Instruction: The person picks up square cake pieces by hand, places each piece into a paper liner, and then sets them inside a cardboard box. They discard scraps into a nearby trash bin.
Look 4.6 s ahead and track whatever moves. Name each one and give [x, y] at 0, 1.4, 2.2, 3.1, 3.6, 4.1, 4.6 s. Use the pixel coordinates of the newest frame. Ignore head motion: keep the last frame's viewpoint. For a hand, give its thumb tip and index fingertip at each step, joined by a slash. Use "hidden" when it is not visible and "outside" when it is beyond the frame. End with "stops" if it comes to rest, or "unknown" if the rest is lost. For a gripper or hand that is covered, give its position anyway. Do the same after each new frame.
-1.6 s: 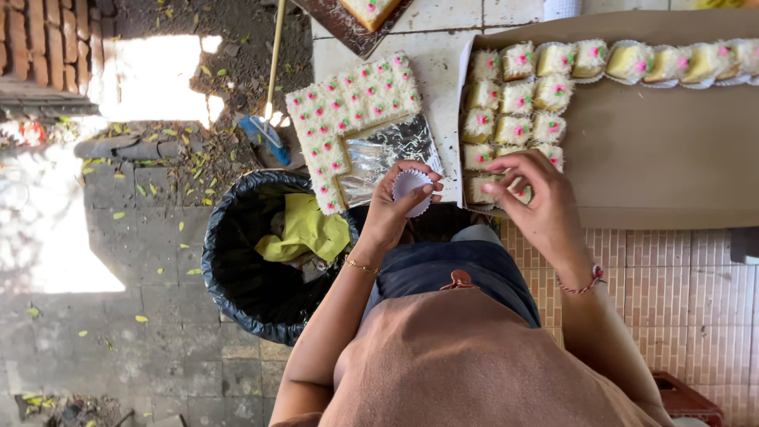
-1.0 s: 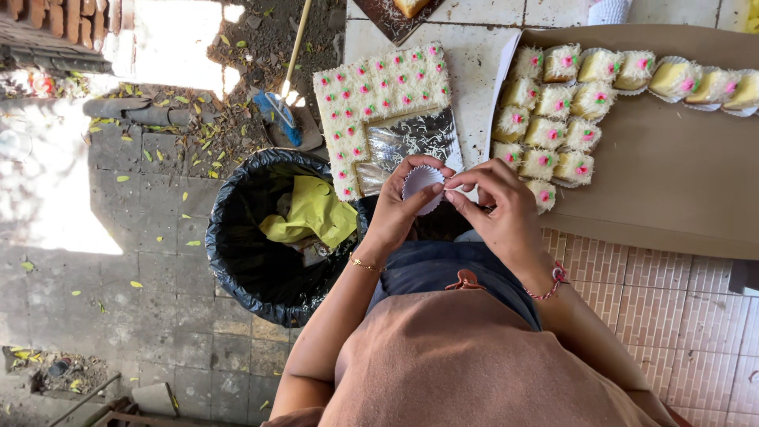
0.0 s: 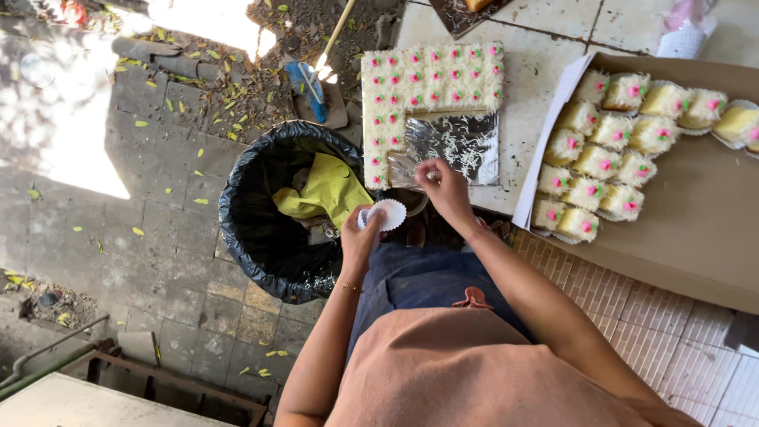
square cake piece with pink flower: hidden [513, 183] [627, 241] [618, 238] stops
stack of white paper liners: [370, 219] [472, 202] [546, 193] [523, 189] [486, 197] [415, 198] [414, 203]
white fluted paper liner: [389, 215] [497, 195] [619, 251] stops
left hand: [384, 215]/[379, 212] [489, 198]/[495, 175] [571, 213]/[561, 172] [548, 187]/[538, 181] [485, 201]/[500, 175] [427, 199]/[430, 185] [430, 193]/[431, 188]
right hand: [416, 177]/[419, 168] [512, 208]/[533, 174] [640, 263]/[667, 234] [680, 251]/[697, 219] [491, 207]/[501, 195] [437, 199]/[436, 193] [439, 191]/[438, 185]

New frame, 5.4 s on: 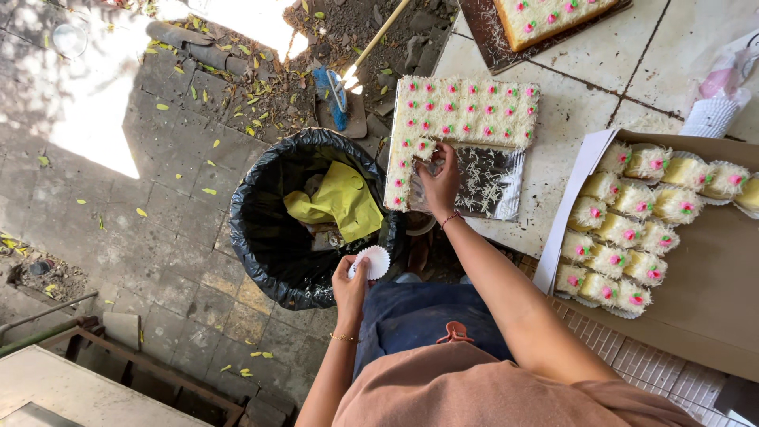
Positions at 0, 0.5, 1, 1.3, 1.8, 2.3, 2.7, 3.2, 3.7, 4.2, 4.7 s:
square cake piece with pink flower: [425, 148] [429, 158] [503, 202] [685, 236] [733, 215] stops
stack of white paper liners: [359, 268] [367, 248] [467, 226] [543, 227] [579, 242] [549, 231] [497, 235] [492, 236] [506, 249] [515, 259] [516, 254]
white fluted paper liner: [375, 261] [382, 228] [491, 209] [663, 242] [718, 226] stops
left hand: [367, 258]/[365, 262] [375, 233]/[371, 231] [489, 214]/[480, 187] [573, 236]/[570, 207] [592, 255]/[601, 224] [575, 228]/[571, 219] [521, 230]/[520, 212] [510, 227]/[507, 210] [537, 256]/[540, 220] [534, 279]/[561, 228] [531, 278]/[563, 227]
right hand: [418, 166]/[436, 146] [427, 172]/[441, 157] [493, 221]/[519, 192] [656, 264]/[706, 235] [717, 229]/outside [739, 252]/outside [555, 240]/[557, 224] [522, 251]/[526, 235] [524, 260]/[534, 238] [528, 265]/[522, 252] [517, 254]/[515, 250]

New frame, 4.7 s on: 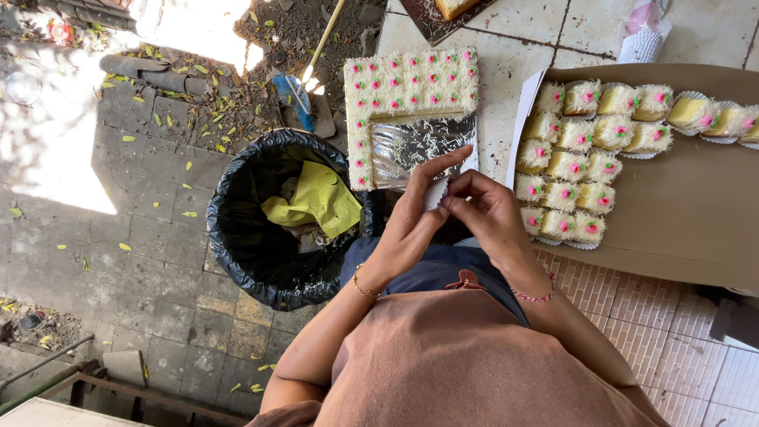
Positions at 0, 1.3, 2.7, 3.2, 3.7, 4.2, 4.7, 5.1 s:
square cake piece with pink flower: [362, 180] [362, 180] [362, 180] [362, 180] [362, 180] [362, 180] [353, 181] [383, 181]
stack of white paper liners: [436, 193] [390, 202] [400, 208] [381, 229] [384, 213] [361, 245] [325, 260] [338, 214]
white fluted paper liner: hidden [423, 187] hidden [396, 222] [394, 208] [376, 206] [334, 236] [357, 200]
left hand: [445, 208]/[462, 154] [413, 193]/[409, 183] [405, 215]/[418, 180] [379, 223]/[386, 204] [384, 222]/[394, 190] [367, 207]/[371, 216] [326, 244]/[326, 243] [344, 206]/[341, 202]
right hand: [445, 196]/[443, 194] [416, 189]/[416, 180] [409, 211]/[406, 199] [416, 189]/[416, 189] [393, 226]/[400, 216] [385, 214]/[382, 211] [333, 190]/[363, 177] [377, 198]/[389, 174]

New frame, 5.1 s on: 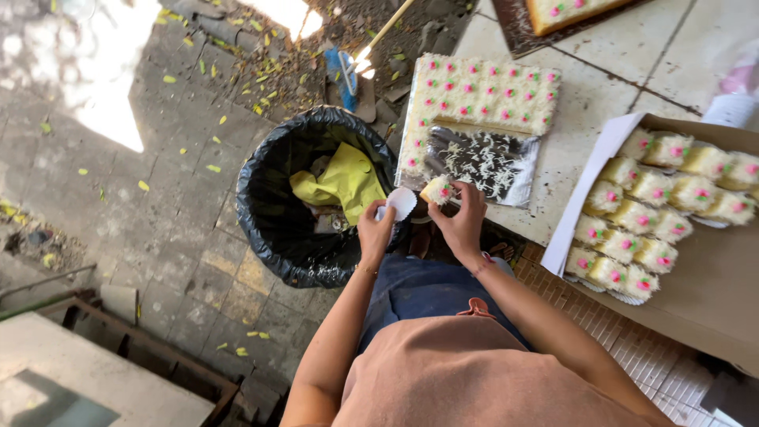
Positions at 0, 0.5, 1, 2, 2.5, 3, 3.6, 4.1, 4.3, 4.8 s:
square cake piece with pink flower: [438, 191] [565, 209] [702, 259] [707, 237] stops
square cake piece with pink flower: [540, 123] [540, 123] [540, 123] [540, 123] [540, 123] [533, 128] [534, 150] [719, 264] [678, 276] [672, 265]
stack of white paper liners: [384, 213] [525, 202] [679, 258] [585, 195] [439, 194] [434, 188] [515, 194] [604, 201] stops
white fluted paper liner: [402, 203] [538, 203] [662, 256] [692, 230] stops
white fluted paper liner: hidden hidden hidden hidden [428, 195] [427, 192] [519, 152] [696, 264] [663, 279] [661, 274]
left hand: [393, 208]/[390, 202] [543, 206]/[554, 192] [689, 297]/[728, 256] [593, 191]/[587, 180] [441, 191]/[437, 194] [432, 186]/[431, 182] [536, 156]/[543, 131] [637, 213]/[623, 174] [620, 215]/[624, 177] [620, 213]/[628, 177]
right hand: [431, 209]/[451, 187] [565, 224]/[599, 203] [703, 286]/[744, 266] [743, 257]/outside [516, 158]/[544, 145] [532, 136]/[558, 121] [542, 169]/[579, 146] [728, 295]/outside [703, 304]/[731, 282] [746, 273]/outside

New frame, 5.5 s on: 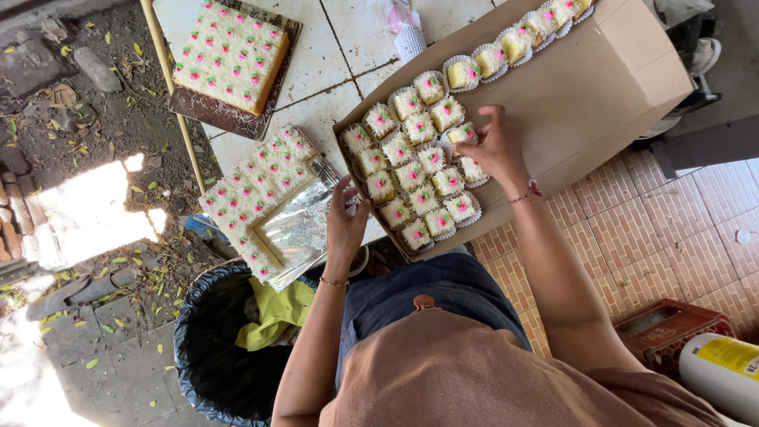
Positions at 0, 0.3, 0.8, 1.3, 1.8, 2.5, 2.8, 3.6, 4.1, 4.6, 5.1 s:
square cake piece with pink flower: [302, 172] [302, 172] [302, 172] [302, 172] [302, 172] [300, 179] [303, 183] [369, 209] [469, 195] stops
stack of white paper liners: [352, 204] [353, 203] [352, 203] [351, 201] [328, 219] [280, 301] [274, 293] hidden hidden hidden hidden
white fluted paper liner: hidden hidden hidden hidden hidden [283, 300] [275, 292] [363, 222] [470, 205] [475, 210] [475, 210]
left hand: [366, 204]/[349, 177] [366, 204]/[349, 178] [365, 206]/[349, 178] [367, 205]/[350, 178] [325, 209]/[323, 204] [276, 305]/[273, 293] [269, 301]/[265, 286] [321, 229]/[328, 201] [362, 202]/[346, 184] [359, 193]/[345, 179] [352, 199]/[344, 188]
right hand: [458, 148]/[483, 112] [454, 152]/[476, 129] [450, 151]/[472, 130] [456, 155]/[473, 130] [448, 144]/[468, 113] [297, 199]/[299, 173] [292, 203]/[297, 181] [365, 237]/[368, 195] [478, 212]/[477, 182] [496, 182]/[498, 149] [389, 36]/[405, 33]

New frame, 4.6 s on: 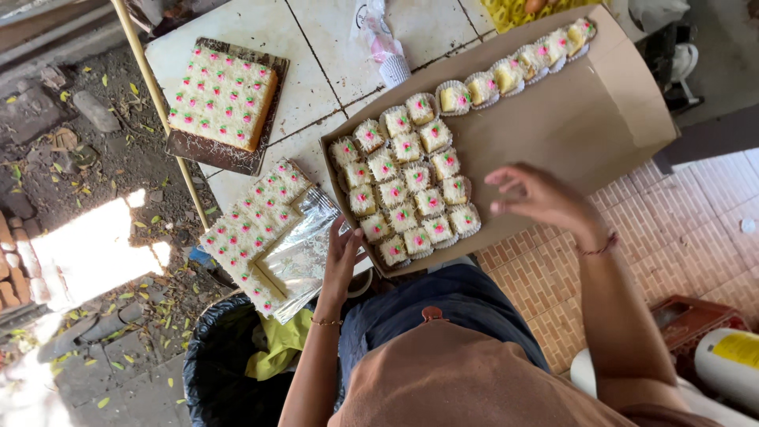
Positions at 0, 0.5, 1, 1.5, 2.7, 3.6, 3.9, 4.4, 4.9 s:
bunch of white paper liners: hidden hidden [381, 52] [332, 210] [295, 301] [300, 302] [279, 310] [285, 307] [281, 325]
left hand: [358, 231]/[343, 216] [351, 238]/[342, 225] [321, 246]/[319, 235] [326, 208]/[325, 182] [294, 290]/[291, 275] [279, 292]/[292, 274] [283, 294]/[278, 283] [292, 308]/[286, 276] [281, 326]/[280, 325]
right hand: [491, 211]/[491, 177] [375, 68]/[391, 64] [377, 43]/[389, 47] [350, 228]/[342, 222] [316, 294]/[319, 272] [305, 311]/[329, 329] [319, 314]/[325, 318] [293, 309]/[290, 305] [289, 252]/[292, 238]

